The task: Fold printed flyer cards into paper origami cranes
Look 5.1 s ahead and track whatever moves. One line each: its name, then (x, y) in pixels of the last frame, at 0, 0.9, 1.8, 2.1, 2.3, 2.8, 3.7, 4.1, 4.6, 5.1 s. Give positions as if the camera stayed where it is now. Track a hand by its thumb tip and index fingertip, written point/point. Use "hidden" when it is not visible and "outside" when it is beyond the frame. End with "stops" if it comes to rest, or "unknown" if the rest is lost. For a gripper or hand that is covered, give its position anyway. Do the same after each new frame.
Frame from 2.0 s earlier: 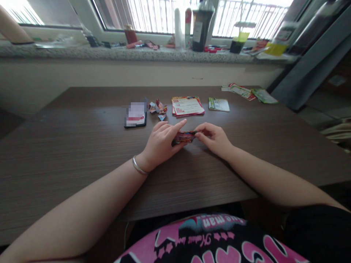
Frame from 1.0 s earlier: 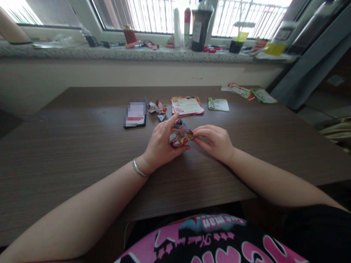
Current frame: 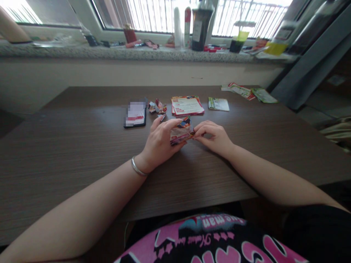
left hand: (185, 141)/(182, 121) (186, 138)/(184, 134) (184, 136)/(186, 132) (184, 134)/(187, 134) (184, 136)/(187, 135) (186, 137)/(188, 136) (185, 137)/(182, 136) (183, 135)/(182, 135) (187, 140)/(185, 140) (187, 140)/(185, 141)
right hand: (194, 138)/(195, 139) (193, 137)/(192, 136) (194, 137)/(193, 136) (193, 136)/(193, 136) (194, 135)/(193, 137) (193, 136)/(193, 136) (194, 134)/(194, 134) (195, 132)/(195, 131) (193, 140)/(191, 140) (191, 141)/(189, 141)

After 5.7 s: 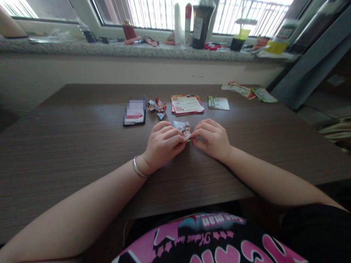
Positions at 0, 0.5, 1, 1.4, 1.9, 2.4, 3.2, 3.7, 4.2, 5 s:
left hand: (187, 141)/(184, 144) (186, 141)/(184, 143) (187, 141)/(183, 143) (181, 134)/(183, 133) (175, 132)/(179, 135) (172, 134)/(181, 128) (178, 138)/(184, 134) (179, 136)/(182, 137) (179, 141)/(182, 139) (185, 150)/(188, 145)
right hand: (192, 137)/(191, 139) (193, 134)/(193, 136) (194, 134)/(193, 136) (198, 130)/(197, 131) (198, 128)/(195, 124) (196, 130)/(193, 130) (192, 140)/(189, 132) (192, 142)/(187, 137) (193, 141)/(189, 138) (194, 137)/(191, 136)

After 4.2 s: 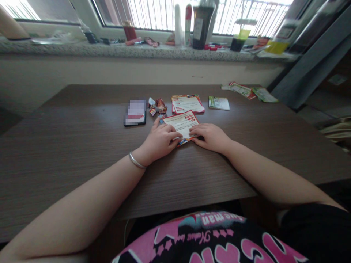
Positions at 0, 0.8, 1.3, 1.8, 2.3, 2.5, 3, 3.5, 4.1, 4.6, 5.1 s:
red and white printed flyer card: (182, 126) (178, 129) (180, 131) (181, 131) (183, 131) (183, 131) (182, 132) (182, 130) (184, 133) stops
left hand: (179, 140)/(182, 139) (186, 149)/(189, 145) (187, 154)/(193, 148) (187, 154)/(195, 146) (186, 156)/(195, 145) (186, 156)/(195, 145) (186, 158)/(196, 148) (186, 157)/(196, 148) (186, 152)/(187, 136) (184, 150)/(187, 129) (187, 150)/(191, 125)
right hand: (194, 140)/(189, 137) (194, 136)/(191, 136) (195, 131)/(194, 129) (194, 130)/(194, 127) (202, 133)/(190, 126) (200, 130)/(191, 125) (197, 127)/(197, 124) (199, 127)/(200, 128) (197, 130)/(200, 125) (197, 132)/(198, 130) (195, 130)/(199, 127)

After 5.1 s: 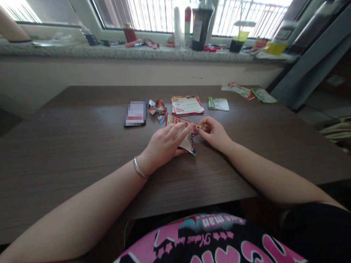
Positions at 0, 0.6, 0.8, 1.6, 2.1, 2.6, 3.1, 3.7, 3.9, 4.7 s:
left hand: (187, 151)/(191, 125) (187, 149)/(191, 123) (186, 148)/(190, 122) (190, 143)/(184, 119) (185, 138)/(183, 130) (186, 137)/(186, 134) (185, 137)/(185, 132) (187, 139)/(186, 134) (189, 142)/(187, 136) (188, 142)/(186, 137)
right hand: (195, 131)/(199, 128) (192, 138)/(193, 137) (192, 139)/(193, 137) (191, 139)/(191, 136) (194, 136)/(191, 134) (193, 136)/(191, 134) (194, 136)/(190, 134) (193, 139)/(191, 136) (193, 141)/(195, 139) (193, 139)/(193, 139)

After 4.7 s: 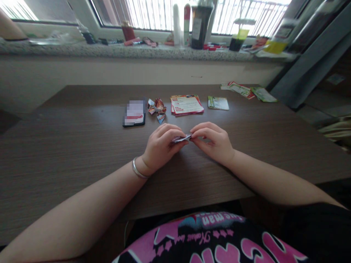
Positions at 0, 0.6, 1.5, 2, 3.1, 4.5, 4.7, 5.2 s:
red and white printed flyer card: (183, 139) (182, 142) (184, 136) (183, 130) (185, 134) stops
left hand: (188, 143)/(185, 138) (191, 146)/(186, 143) (187, 138)/(187, 138) (187, 137)/(186, 134) (185, 136)/(182, 137) (185, 142)/(183, 146) stops

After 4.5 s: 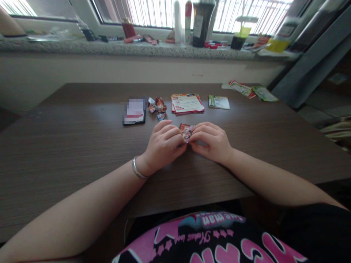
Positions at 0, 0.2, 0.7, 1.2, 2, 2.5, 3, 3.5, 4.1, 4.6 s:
left hand: (185, 141)/(183, 145) (186, 142)/(183, 145) (188, 142)/(182, 146) (186, 142)/(182, 146) (180, 133)/(179, 133) (172, 129)/(177, 131) (175, 133)/(177, 137) (177, 135)/(183, 132) (179, 140)/(181, 137) (182, 146)/(186, 143)
right hand: (192, 142)/(189, 143) (192, 142)/(189, 143) (193, 138)/(191, 140) (193, 136)/(192, 138) (198, 131)/(198, 132) (195, 131)/(194, 131) (197, 129)/(193, 124) (194, 133)/(192, 134) (194, 139)/(191, 140) (195, 137)/(192, 137)

